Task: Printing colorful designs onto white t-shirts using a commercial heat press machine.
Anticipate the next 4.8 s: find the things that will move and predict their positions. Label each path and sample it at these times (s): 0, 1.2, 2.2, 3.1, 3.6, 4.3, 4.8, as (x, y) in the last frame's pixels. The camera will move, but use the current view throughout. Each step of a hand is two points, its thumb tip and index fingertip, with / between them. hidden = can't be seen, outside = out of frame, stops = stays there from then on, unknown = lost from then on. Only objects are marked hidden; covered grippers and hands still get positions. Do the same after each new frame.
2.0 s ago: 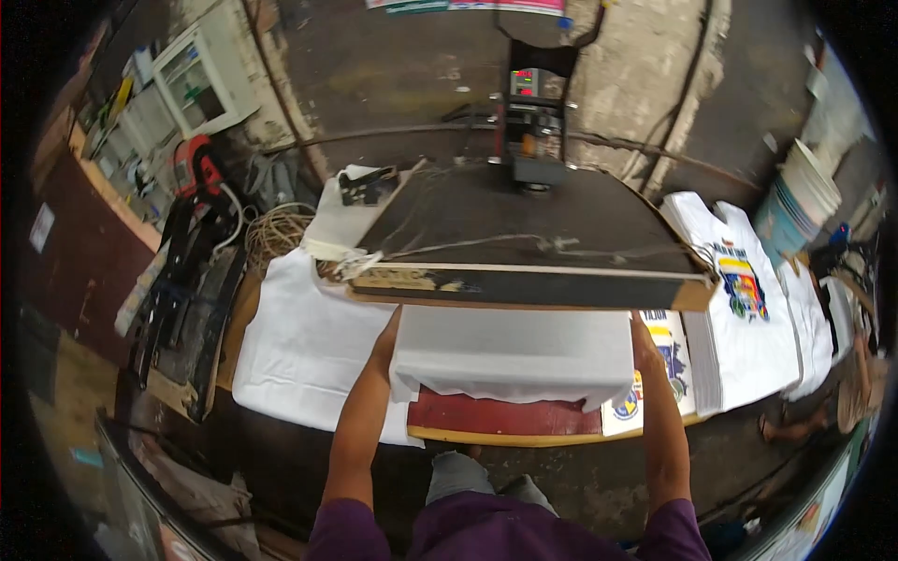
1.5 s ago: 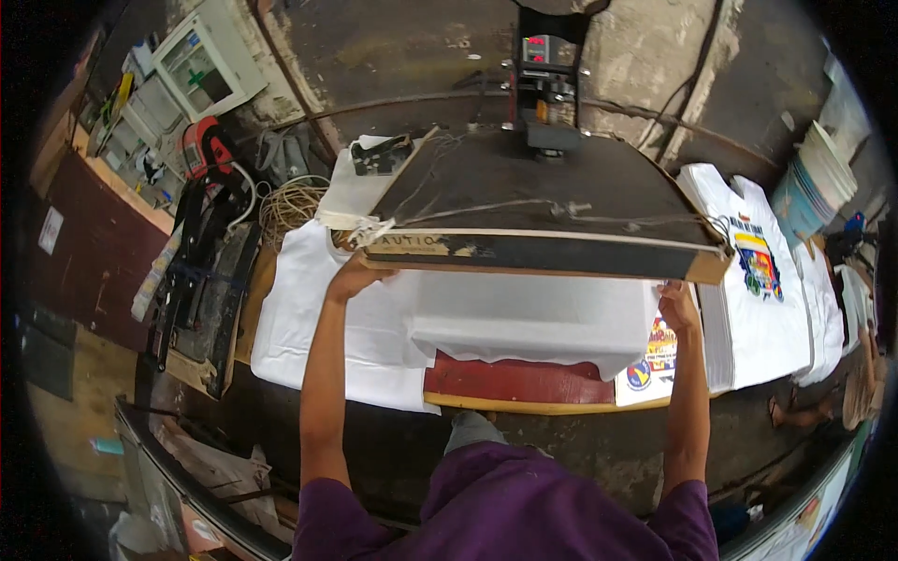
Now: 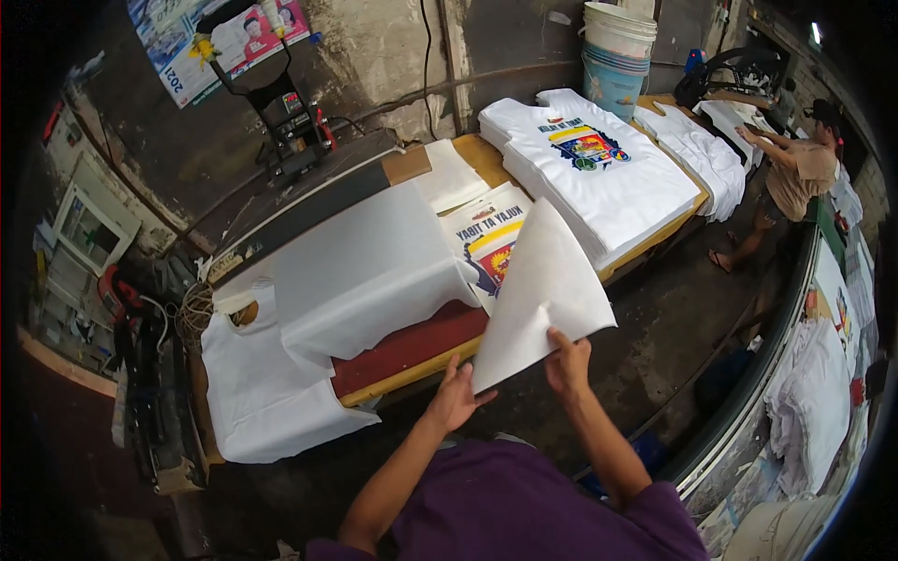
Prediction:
printed transfer paper sheet: (540, 297) (367, 294) (361, 255) (351, 263) (348, 260) (352, 262) (332, 269)
left hand: (472, 369)/(462, 354) (309, 320)/(299, 301) (366, 231)/(351, 206) (330, 352)/(318, 321) (335, 345)/(318, 317) (335, 348)/(317, 319) (325, 339)/(311, 316)
right hand: (552, 328)/(557, 316) (451, 269)/(445, 255) (420, 249)/(421, 248) (438, 291)/(428, 261) (439, 291)/(432, 260) (439, 293)/(431, 261) (416, 196)/(412, 152)

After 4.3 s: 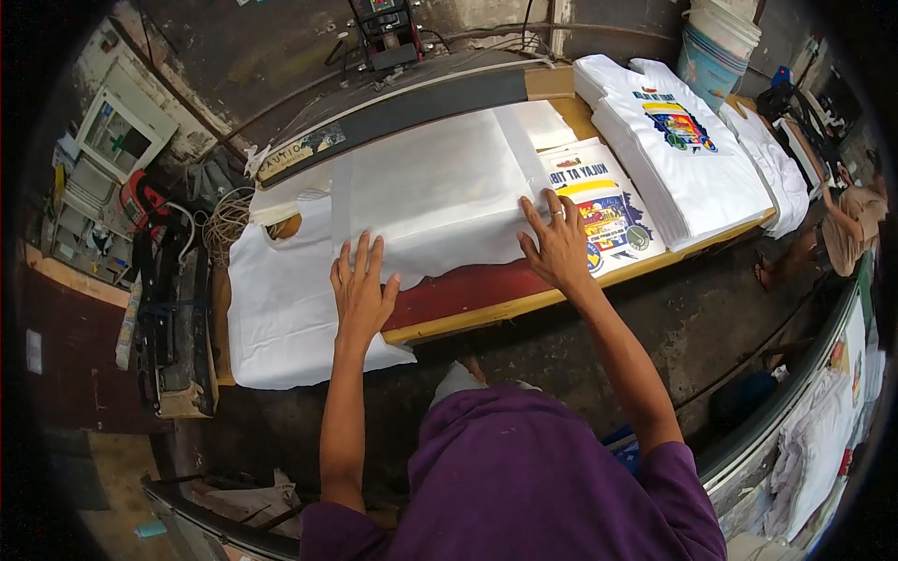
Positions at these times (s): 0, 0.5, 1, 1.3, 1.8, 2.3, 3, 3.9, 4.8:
black heat press lid with handle: (407, 95) (407, 95) (432, 117) (416, 143) (421, 142) (423, 143) (423, 151) stops
left hand: (394, 277)/(379, 241) (386, 265)/(373, 236) (329, 310)/(320, 292) (282, 298)/(279, 286) (395, 136)/(406, 127) (405, 161)/(409, 147) (357, 155)/(379, 155) outside outside
right hand: (526, 235)/(525, 199) (559, 119)/(570, 69) unknown

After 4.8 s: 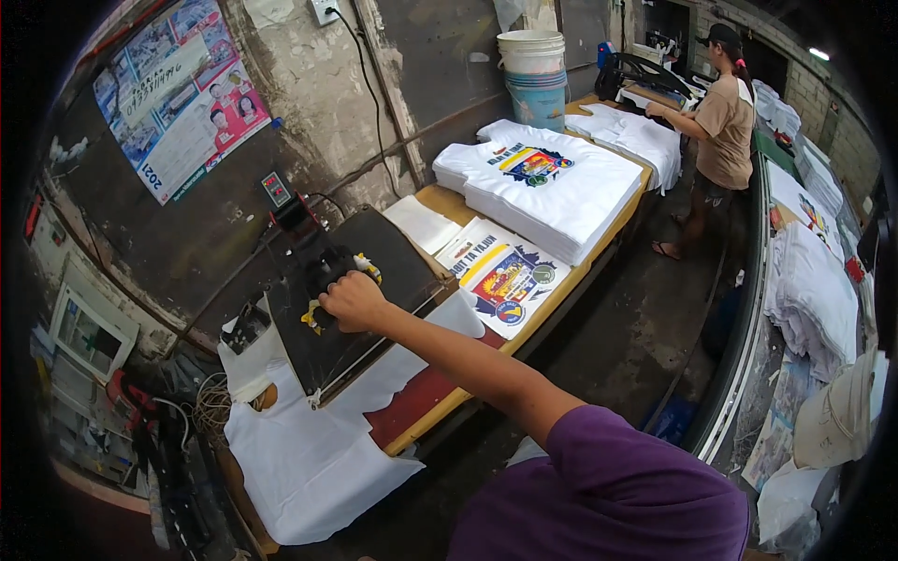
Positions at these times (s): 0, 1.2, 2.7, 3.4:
left hand: outside (326, 406)/(338, 391) unknown

